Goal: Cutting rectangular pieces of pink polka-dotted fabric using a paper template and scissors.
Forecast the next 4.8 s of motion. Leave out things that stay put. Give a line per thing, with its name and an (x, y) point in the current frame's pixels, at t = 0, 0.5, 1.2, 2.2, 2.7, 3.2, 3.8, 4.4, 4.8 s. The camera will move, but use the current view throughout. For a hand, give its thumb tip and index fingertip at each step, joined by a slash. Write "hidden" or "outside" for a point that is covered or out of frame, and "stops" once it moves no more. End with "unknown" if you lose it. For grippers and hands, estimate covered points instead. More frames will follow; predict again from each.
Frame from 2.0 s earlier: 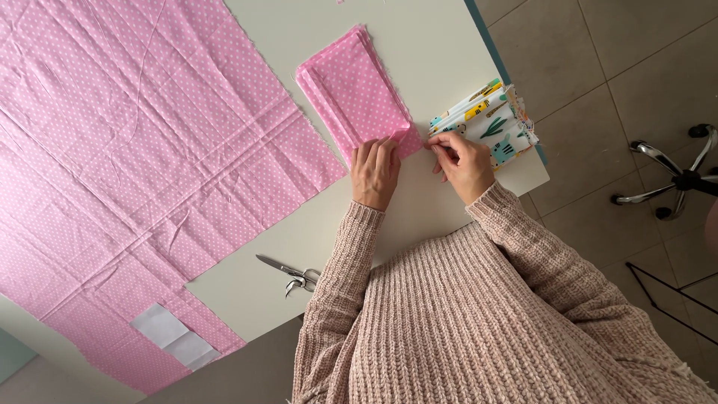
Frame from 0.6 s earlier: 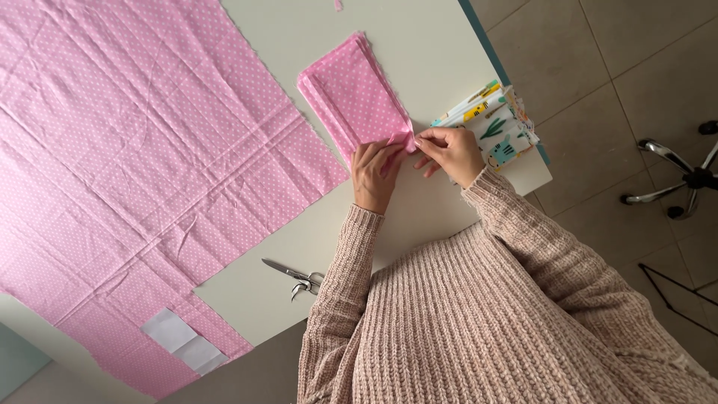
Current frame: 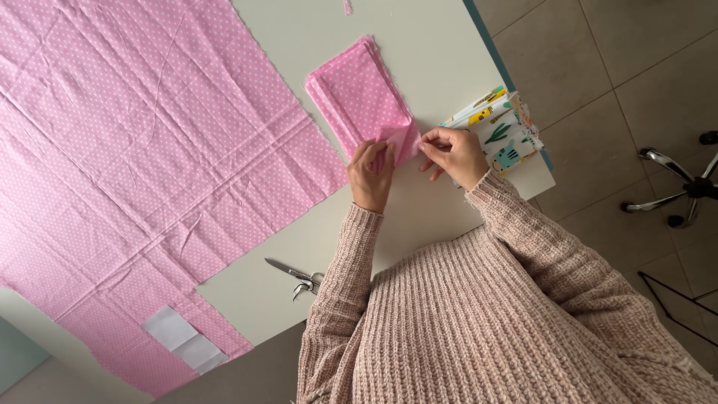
metal scissors: (304, 278) (304, 278) (304, 278) (304, 278) (305, 250) (265, 165) (278, 191) (270, 355) (274, 347)
large pink polka-dot fabric sheet: (135, 174) (135, 174) (135, 174) (135, 174) (135, 174) (61, 287) outside stops
left hand: (390, 147)/(386, 144) (392, 147)/(383, 146) (404, 145)/(403, 108) (303, 301)/(277, 286) (158, 359)/(135, 359) (99, 298)/(79, 291) (133, 307)/(103, 306) (159, 336)/(148, 328) (168, 321)/(155, 312)
right hand: (423, 146)/(420, 147) (423, 147)/(422, 148) (467, 177)/(461, 153) (324, 283)/(324, 261) (309, 255)/(309, 246) (273, 165)/(248, 150) (266, 189)/(277, 194) (263, 370)/(267, 377) (265, 355)/(264, 353)

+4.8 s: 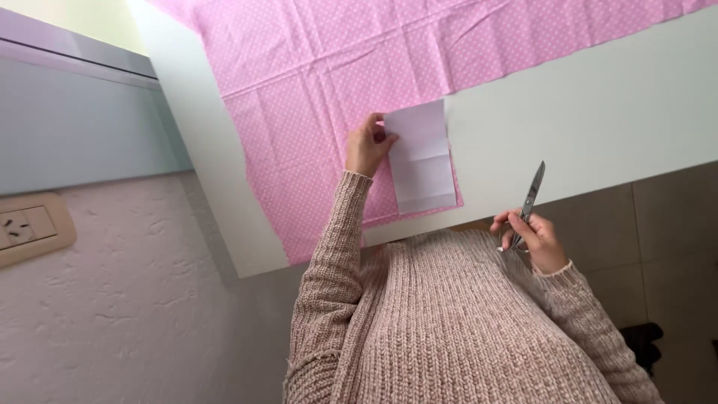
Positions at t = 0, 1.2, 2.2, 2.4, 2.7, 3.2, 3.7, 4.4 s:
metal scissors: (525, 213) (473, 198) (466, 191) (492, 187) (437, 218) (435, 234) (436, 222) (426, 218)
white paper template: (422, 157) (422, 155) (413, 156) (403, 129) stops
left hand: (396, 134)/(388, 117) (395, 139)/(384, 118) (395, 160)/(389, 134) (363, 160)/(345, 143) (427, 220)/(431, 196) (423, 222)/(436, 224) (428, 253)/(425, 245) (406, 223)/(402, 196)
right hand: (514, 216)/(499, 220) (464, 203)/(451, 194) (458, 199)/(448, 193) (483, 197)/(472, 190) (443, 231)/(431, 234) (444, 257)/(436, 236) (428, 236)/(432, 232) (413, 231)/(425, 232)

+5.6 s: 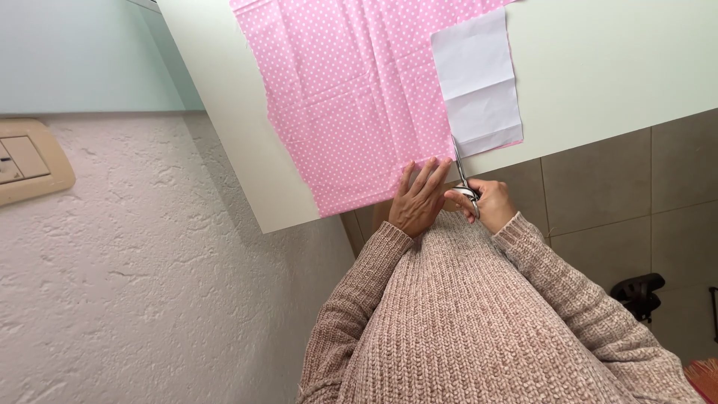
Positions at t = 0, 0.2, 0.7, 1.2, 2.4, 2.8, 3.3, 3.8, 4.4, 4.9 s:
metal scissors: (464, 184) (464, 179) (461, 171) (463, 165) (464, 143) (463, 135) (462, 126) (459, 111) (461, 104) (457, 95)
right hand: (447, 196)/(457, 203) (447, 193)/(457, 198) (445, 186)/(455, 192) (446, 179)/(458, 188) (446, 156)/(457, 171) (445, 148)/(456, 161) (445, 139)/(453, 152) (441, 126)/(449, 139) (443, 117)/(450, 129) (441, 107)/(444, 113)

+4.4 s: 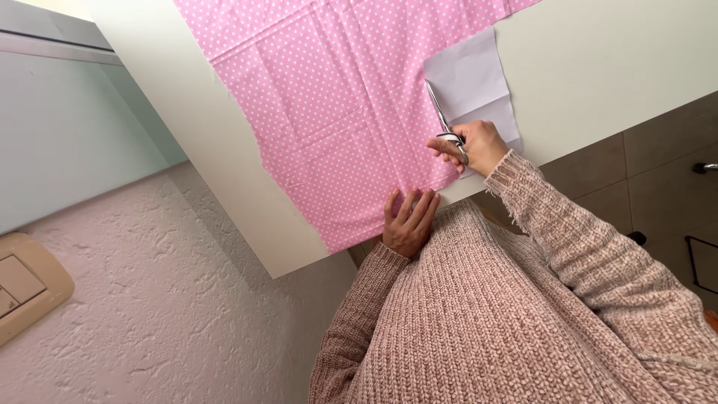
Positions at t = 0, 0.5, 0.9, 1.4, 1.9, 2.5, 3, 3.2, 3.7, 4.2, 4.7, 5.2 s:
metal scissors: (447, 129) (441, 119) (446, 114) (445, 116) (479, 174) (558, 157) (443, 125) (443, 122) (443, 118) (465, 153) (462, 153) (468, 154)
white paper template: (472, 93) (472, 93) (472, 93) (472, 93) (472, 93) (456, 109) (392, 124) (391, 117) (391, 116) (392, 119) (393, 113) (387, 116)
left hand: (431, 213)/(436, 194) (428, 215)/(435, 196) (426, 214)/(435, 196) (427, 216)/(439, 196) (422, 101)/(416, 78) (436, 67)/(437, 57) (358, 88)/(355, 76) (359, 86)/(344, 58) (384, 150)/(374, 118) (355, 124)/(340, 103) (364, 103)/(333, 62) (353, 108)/(331, 73)
right hand: (429, 146)/(438, 153) (426, 134)/(431, 137) (426, 129)/(435, 137) (426, 131)/(437, 140) (457, 190)/(469, 194) (519, 164)/(548, 151) (418, 149)/(440, 134) (418, 144)/(440, 127) (422, 144)/(443, 128) (457, 162)/(462, 156) stops

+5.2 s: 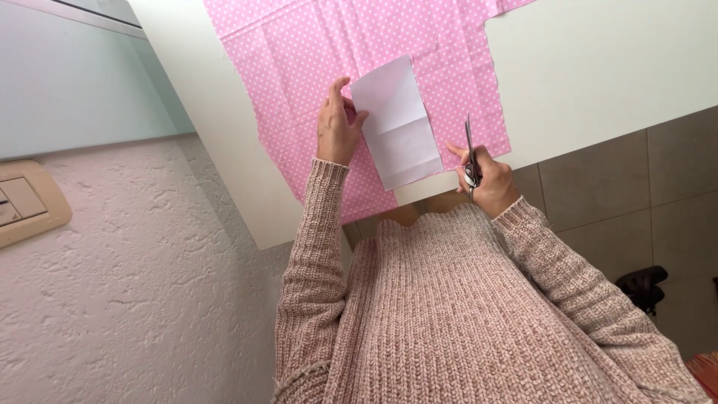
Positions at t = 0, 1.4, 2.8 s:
metal scissors: (472, 162) (454, 170) (468, 161)
white paper template: (397, 122) (399, 120) (424, 102)
left hand: (366, 114)/(347, 80) (369, 111)/(346, 76) (432, 204)/(423, 191)
right hand: (460, 167)/(468, 164) (447, 178)/(456, 173) (481, 186)/(489, 171)

